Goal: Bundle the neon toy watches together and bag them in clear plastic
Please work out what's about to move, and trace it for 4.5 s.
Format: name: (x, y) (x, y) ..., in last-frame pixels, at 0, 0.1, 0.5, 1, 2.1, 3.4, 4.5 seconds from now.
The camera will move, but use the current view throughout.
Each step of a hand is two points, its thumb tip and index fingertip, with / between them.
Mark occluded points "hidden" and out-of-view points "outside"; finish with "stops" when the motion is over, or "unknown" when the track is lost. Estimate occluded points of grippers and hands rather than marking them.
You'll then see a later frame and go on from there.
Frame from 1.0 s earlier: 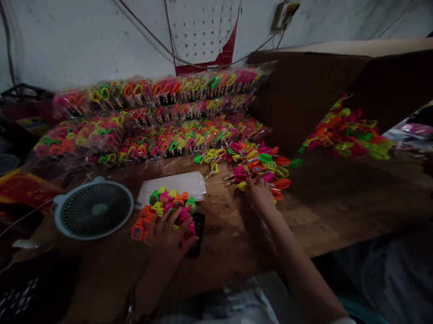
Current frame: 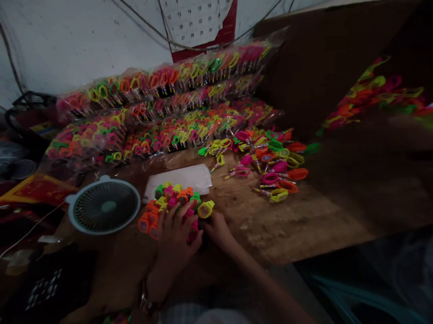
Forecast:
yellow toy watch: (278, 194) (278, 194) (278, 194) (278, 194) (261, 205) (198, 241) (195, 245)
left hand: (198, 228)/(197, 217) (199, 229)/(197, 217) (200, 228)/(198, 218) (206, 218)/(206, 203) (184, 217)/(186, 203) (198, 227)/(192, 209) (186, 218)/(193, 207)

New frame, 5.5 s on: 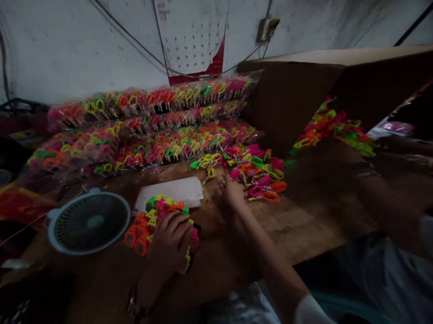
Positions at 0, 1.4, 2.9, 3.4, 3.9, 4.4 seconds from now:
bundle of neon watches on black tray: (161, 229) (173, 227) (165, 231) stops
yellow toy watch: (187, 259) (189, 269) (186, 271) (188, 266) (187, 265) hidden
pink toy watch: (233, 175) (205, 213) (199, 215) (202, 213) (197, 212) hidden
orange toy watch: (271, 196) (271, 196) hidden (218, 216) (199, 227) (200, 224)
pink toy watch: (255, 192) (255, 192) hidden (265, 199) stops
left hand: (189, 231)/(193, 225) (190, 242)/(197, 235) (193, 236)/(193, 222) (185, 237)/(192, 231) (186, 237)/(190, 229) (200, 239)/(205, 221)
right hand: (220, 190)/(220, 181) (194, 225)/(190, 220) unknown

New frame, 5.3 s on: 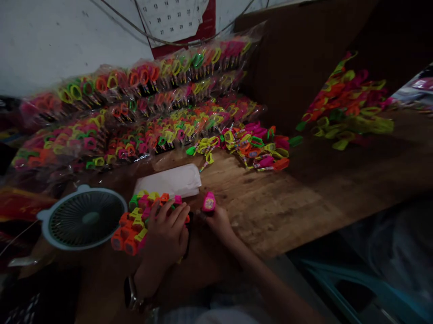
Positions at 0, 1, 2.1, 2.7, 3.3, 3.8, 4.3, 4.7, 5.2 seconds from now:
pink toy watch: (209, 202) (186, 211) (187, 207) (183, 206) (181, 207) hidden hidden hidden hidden
yellow toy watch: (208, 158) (208, 158) (201, 221) (197, 222) (202, 226) (199, 220) (190, 220) (192, 218) (188, 220)
pink toy watch: hidden hidden hidden hidden hidden hidden hidden (198, 166) (188, 194)
yellow toy watch: hidden hidden hidden hidden hidden hidden hidden (219, 161) (217, 174)
orange toy watch: hidden hidden hidden hidden hidden hidden hidden (211, 161) (208, 172)
left hand: (185, 224)/(193, 206) (184, 219)/(192, 198) (179, 206)/(184, 203) (184, 223)/(188, 207) (183, 222)/(188, 207) (188, 223)/(192, 207) (186, 221)/(189, 207) (185, 221)/(188, 210) (162, 242)/(166, 228)
right hand: (198, 210)/(201, 211) (196, 196)/(191, 189) (187, 230)/(187, 227) (192, 231)/(188, 232) (196, 237)/(191, 237) (188, 231)/(182, 228) (256, 143)/(258, 136) (221, 187)/(213, 180) (214, 188)/(211, 183)

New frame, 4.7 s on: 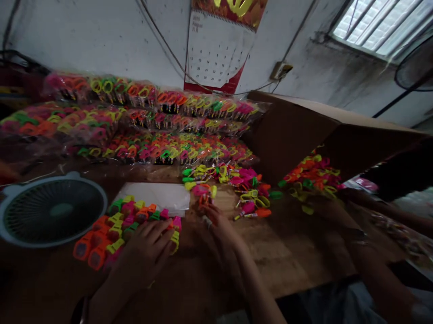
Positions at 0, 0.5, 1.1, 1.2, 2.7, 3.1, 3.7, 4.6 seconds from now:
orange toy watch: (204, 201) (198, 202) (191, 239) (180, 261) hidden hidden hidden hidden
pink toy watch: (200, 191) (184, 215) (184, 215) (184, 215) (184, 215) (184, 215) (184, 215) hidden
yellow toy watch: (213, 191) (208, 202) (208, 202) (208, 202) (208, 202) (208, 202) hidden hidden
orange toy watch: (205, 188) (199, 197) (199, 197) (199, 197) (199, 197) (199, 197) (199, 197) hidden
clear plastic bag: hidden hidden hidden hidden (154, 201) (154, 201) (141, 167) (128, 214)
left hand: (170, 242)/(175, 231) (139, 259)/(150, 244) (143, 258)/(154, 244) (147, 261)/(158, 246) unknown
right hand: (208, 216)/(202, 207) (201, 215)/(199, 209) (182, 262)/(182, 259) (162, 278)/(163, 270) (154, 209)/(149, 199) (160, 206)/(151, 208) (158, 152)/(154, 153) (164, 225)/(159, 211)

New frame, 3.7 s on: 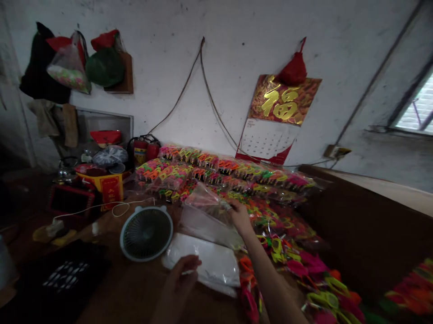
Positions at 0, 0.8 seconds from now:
clear plastic bag: (210, 216) (203, 253)
left hand: (196, 259)/(195, 251) (231, 246)/(231, 249)
right hand: (225, 208)/(220, 208) (229, 278)/(223, 262)

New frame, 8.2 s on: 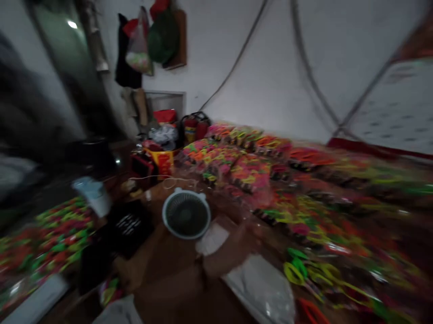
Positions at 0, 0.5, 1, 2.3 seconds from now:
pink toy watch: hidden hidden outside (228, 306)
black perforated tray: (127, 223) (155, 270) outside outside

